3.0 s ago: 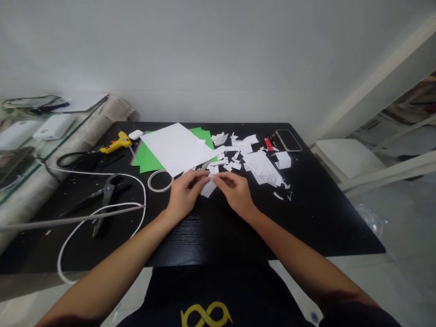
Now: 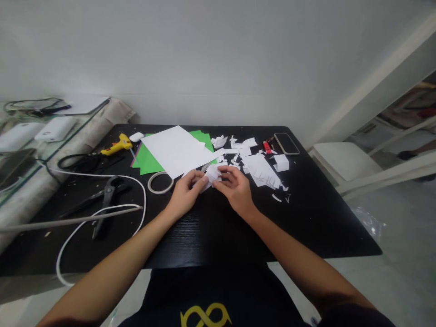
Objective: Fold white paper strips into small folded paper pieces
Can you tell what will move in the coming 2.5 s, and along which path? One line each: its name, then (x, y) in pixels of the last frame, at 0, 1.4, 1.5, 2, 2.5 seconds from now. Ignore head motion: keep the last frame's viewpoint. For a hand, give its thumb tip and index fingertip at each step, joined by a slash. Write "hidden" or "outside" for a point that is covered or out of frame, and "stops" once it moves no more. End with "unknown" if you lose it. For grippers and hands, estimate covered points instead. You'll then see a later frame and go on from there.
folded white paper piece: (212, 176) (217, 181) (216, 181) (213, 183) (210, 186)
right hand: (212, 182)/(219, 170) (221, 173)/(229, 167) (220, 175)/(228, 168) (217, 176)/(221, 168) (216, 174)/(218, 174)

